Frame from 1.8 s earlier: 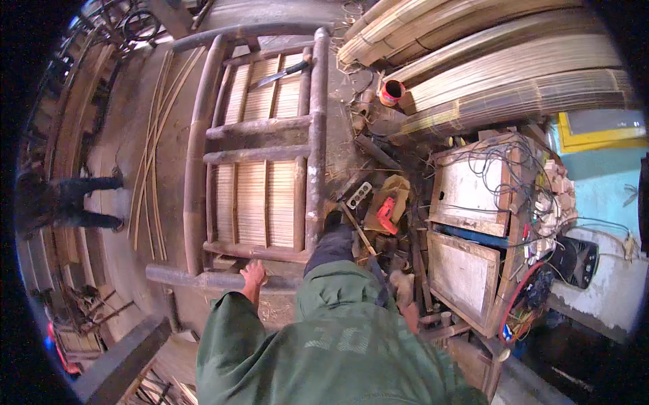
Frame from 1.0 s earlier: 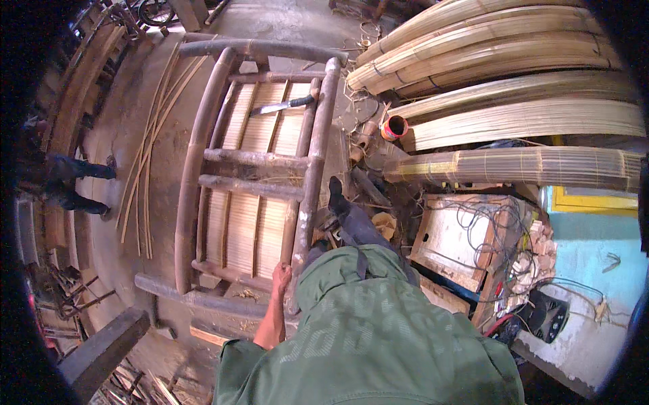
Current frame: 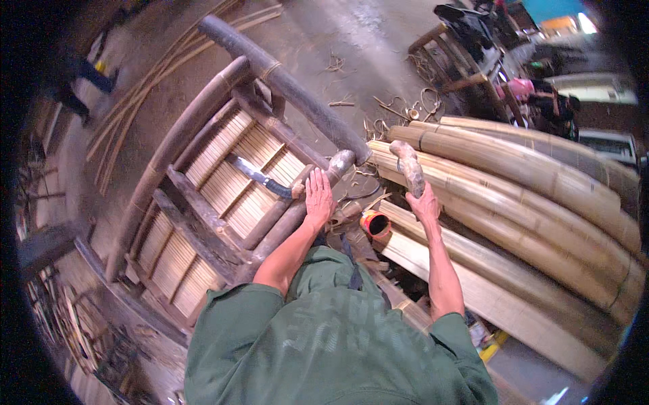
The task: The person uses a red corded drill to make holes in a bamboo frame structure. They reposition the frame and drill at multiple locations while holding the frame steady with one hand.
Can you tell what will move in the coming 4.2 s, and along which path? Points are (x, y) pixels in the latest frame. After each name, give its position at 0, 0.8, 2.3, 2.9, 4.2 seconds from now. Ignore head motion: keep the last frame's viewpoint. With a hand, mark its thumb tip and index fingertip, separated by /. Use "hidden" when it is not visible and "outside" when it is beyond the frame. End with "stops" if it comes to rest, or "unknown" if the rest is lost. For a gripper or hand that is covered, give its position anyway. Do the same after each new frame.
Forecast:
knobby wooden club mallet: (410, 169) (394, 129) (322, 70) (281, 65) (238, 43)
left hand: (334, 198)/(322, 170) (330, 191)/(320, 167) (336, 180)/(315, 162) (292, 118)/(267, 125) (297, 102)/(262, 109)
right hand: (409, 194)/(423, 184) (397, 157)/(407, 147) (340, 95)/(344, 79) (312, 85)/(299, 63) (254, 48)/(246, 41)

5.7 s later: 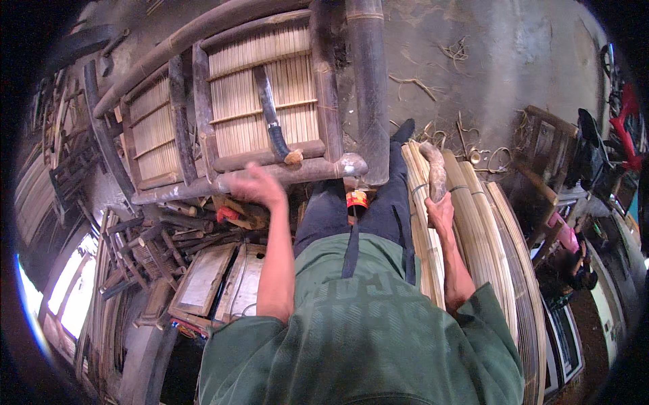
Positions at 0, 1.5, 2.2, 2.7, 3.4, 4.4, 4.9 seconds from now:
knobby wooden club mallet: (435, 173) (373, 135) (304, 109) stops
left hand: (253, 162)/(227, 174) (242, 166)/(249, 175) (344, 220)/(349, 219) (363, 211)/(362, 208) (330, 241)/(333, 237) (339, 220)/(348, 214) (341, 210)/(349, 204)
right hand: (429, 199)/(442, 196) (380, 176)/(401, 159) (347, 128)/(351, 104) (384, 126)/(377, 117) (269, 148)/(269, 143) (238, 201)/(235, 210) (239, 203)/(236, 207)

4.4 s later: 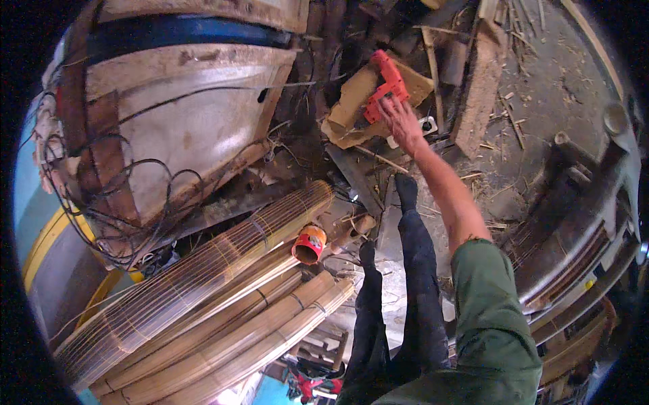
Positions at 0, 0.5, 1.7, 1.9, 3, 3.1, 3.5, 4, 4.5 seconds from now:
red corded drill: (388, 87) (408, 127) outside outside outside outside (332, 399) (347, 400) (349, 397)
left hand: (342, 342)/(343, 342) (348, 339)/(349, 336) outside/(257, 403) outside outside outside (329, 391)/(321, 375) (353, 388)/(346, 380) (357, 386)/(349, 381)
right hand: (392, 123)/(380, 103) (391, 135)/(385, 118) (310, 336)/(295, 328) (324, 349)/(312, 342) (325, 229)/(303, 215) (319, 298)/(300, 285) (339, 392)/(323, 390) (343, 404)/(340, 395) (343, 399)/(342, 391)

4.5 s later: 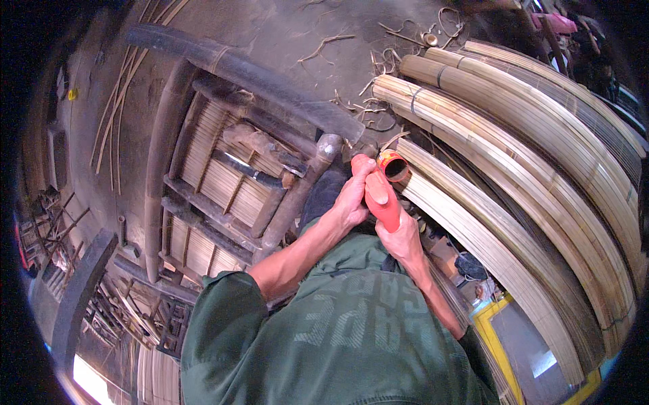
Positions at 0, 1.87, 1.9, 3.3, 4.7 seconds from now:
red corded drill: (378, 194) (386, 188) (385, 188) (364, 200) (358, 182)
left hand: (369, 160)/(379, 170) (379, 152)/(386, 161) (379, 152)/(386, 161) (355, 160)/(392, 168) (347, 134)/(380, 141)
right hand: (379, 220)/(386, 196) (382, 222)/(395, 203) (381, 222)/(396, 202) (367, 244)/(392, 204) (359, 229)/(382, 199)

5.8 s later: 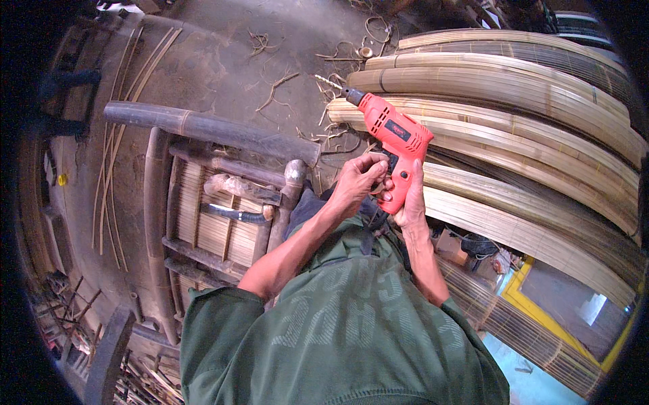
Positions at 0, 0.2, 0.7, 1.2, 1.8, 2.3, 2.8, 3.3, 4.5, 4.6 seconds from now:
red corded drill: (396, 137) (396, 138) (397, 137) (400, 136) (390, 136) (375, 134) (368, 132) (346, 130) (345, 138) (344, 138)
left hand: (385, 163)/(388, 167) (382, 154)/(387, 160) (394, 167)/(395, 170) (392, 170)/(396, 169) (371, 118)/(379, 110) (364, 119)/(354, 109) (355, 117)/(344, 108) (329, 120)/(319, 119) (346, 134)/(333, 124) (343, 134)/(330, 124)
right hand: (420, 163)/(391, 163) (421, 162)/(395, 158) (421, 165)/(392, 166) (423, 166)/(393, 166) (425, 163)/(393, 164) (379, 171)/(380, 159) (384, 167)/(383, 159) (366, 171)/(388, 152) (349, 165)/(355, 149) (349, 164)/(356, 148)

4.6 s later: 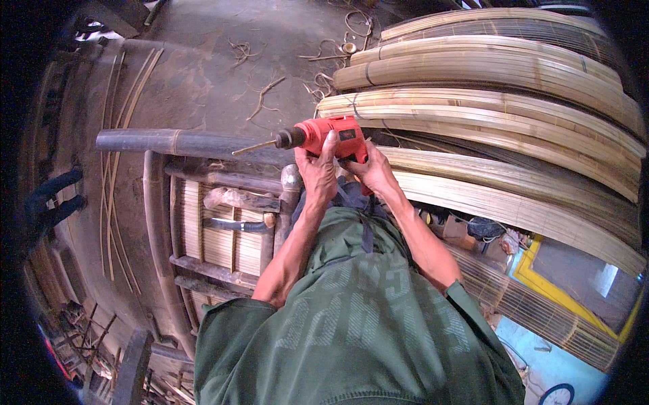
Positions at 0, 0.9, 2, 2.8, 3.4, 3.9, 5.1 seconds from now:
left hand: (331, 135)/(317, 126) (317, 122)/(308, 124) (317, 126)/(312, 124) (324, 130)/(315, 125) (320, 129)/(311, 130) (318, 129)/(309, 130) (309, 127)/(321, 121)
right hand: (342, 164)/(347, 147) (352, 164)/(360, 150) (351, 159)/(362, 143) (348, 166)/(367, 144) (352, 168)/(360, 156) (347, 168)/(357, 153) (364, 154)/(352, 155)

